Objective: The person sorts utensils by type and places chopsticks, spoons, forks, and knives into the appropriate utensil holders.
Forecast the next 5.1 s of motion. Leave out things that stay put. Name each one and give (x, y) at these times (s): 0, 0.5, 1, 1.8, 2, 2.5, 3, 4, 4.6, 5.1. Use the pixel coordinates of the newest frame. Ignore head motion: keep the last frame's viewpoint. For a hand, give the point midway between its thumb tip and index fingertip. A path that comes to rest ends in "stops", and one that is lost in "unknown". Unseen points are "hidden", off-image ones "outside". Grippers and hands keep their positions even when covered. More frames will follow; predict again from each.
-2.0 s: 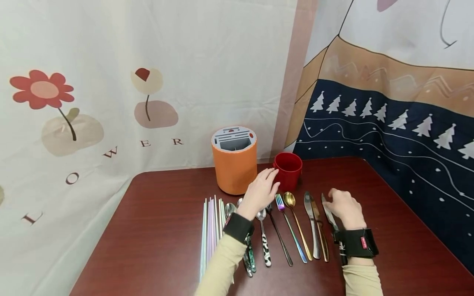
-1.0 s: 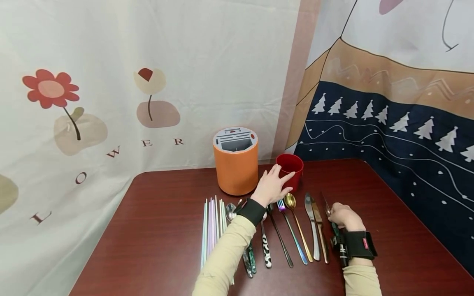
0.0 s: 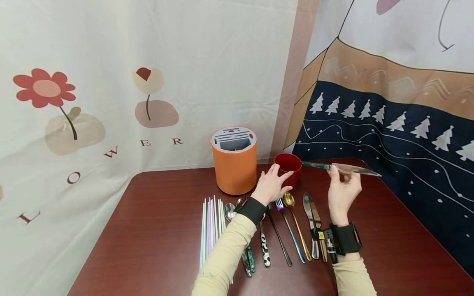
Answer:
table knife with green patterned handle: (341, 169) (313, 158) (304, 163) (299, 165) stops
gold table knife: (318, 224) (318, 224) (318, 224) (318, 224) (318, 224) (318, 224) (318, 227) (318, 225) (319, 208) (319, 184)
right hand: (338, 164) (316, 158) (310, 161) (310, 172) (313, 180) (323, 208) (323, 220) (322, 216) (324, 205) (325, 185)

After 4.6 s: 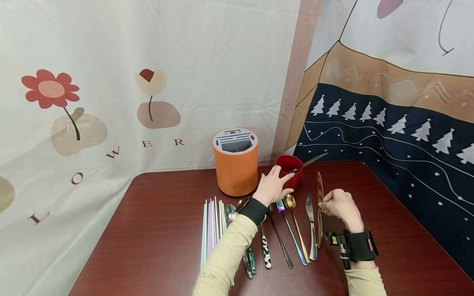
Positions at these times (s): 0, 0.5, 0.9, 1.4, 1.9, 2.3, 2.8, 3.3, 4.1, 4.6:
gold table knife: (320, 210) (320, 186) (326, 171) (328, 167) (309, 164) (301, 168) stops
right hand: (325, 207) (326, 187) (332, 175) (332, 170) (315, 166) (305, 169) (301, 170) (304, 177) (315, 209) (312, 219)

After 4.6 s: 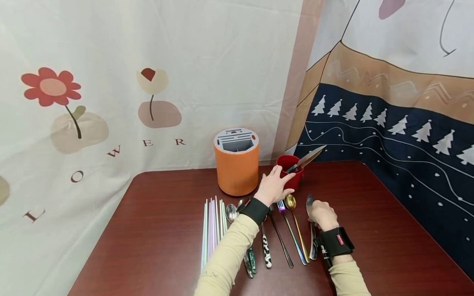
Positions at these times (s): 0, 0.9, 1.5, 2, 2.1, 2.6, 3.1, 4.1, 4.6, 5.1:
silver table knife: (313, 227) (310, 227) (311, 206) (317, 179) (318, 177) (327, 172) (310, 170) (303, 167) stops
right hand: (313, 219) (311, 217) (313, 203) (320, 182) (322, 179) (328, 172) (314, 171) (308, 182) (303, 205) (298, 218)

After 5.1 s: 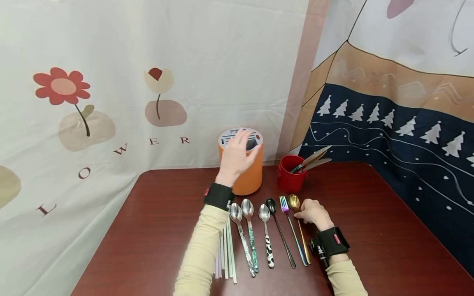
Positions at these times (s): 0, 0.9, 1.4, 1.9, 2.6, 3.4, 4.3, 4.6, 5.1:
long gold spoon: (301, 228) (301, 229) (302, 217) (295, 188) (271, 137) (256, 144) (247, 144) stops
left hand: (258, 140) (238, 144) stops
right hand: (302, 219) (299, 220) (301, 208) (300, 180) (279, 132) (265, 139) (279, 178) (284, 187) (292, 191)

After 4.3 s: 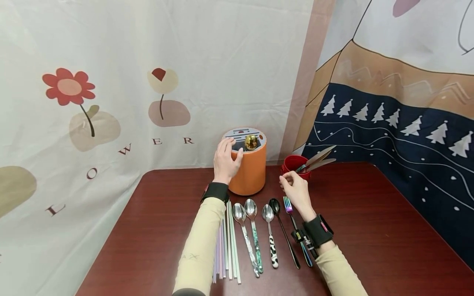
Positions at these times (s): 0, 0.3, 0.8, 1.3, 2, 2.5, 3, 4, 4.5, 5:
iridescent rainbow fork: (297, 231) (297, 231) (297, 231) (297, 231) (296, 230) (296, 231) (296, 223) (292, 184) (289, 155) (281, 142)
right hand: (283, 179) (288, 187) (295, 192) (297, 208) (297, 222) (294, 222) (296, 215) (300, 178) (302, 151) (287, 140)

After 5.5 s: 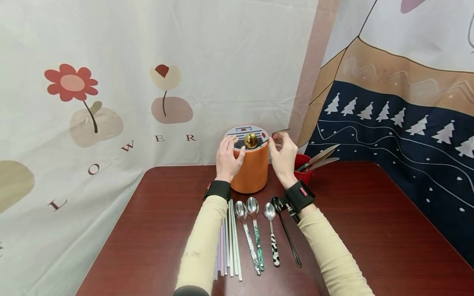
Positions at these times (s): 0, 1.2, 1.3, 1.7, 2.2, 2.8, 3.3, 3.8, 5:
long black spoon: (287, 232) (287, 232) (287, 232) (287, 232) (287, 232) (287, 231) (287, 231) (286, 222) (297, 152)
right hand: (273, 136) (273, 163) (275, 168) (281, 183) (283, 201) (284, 221) (284, 223) (286, 214) (302, 151)

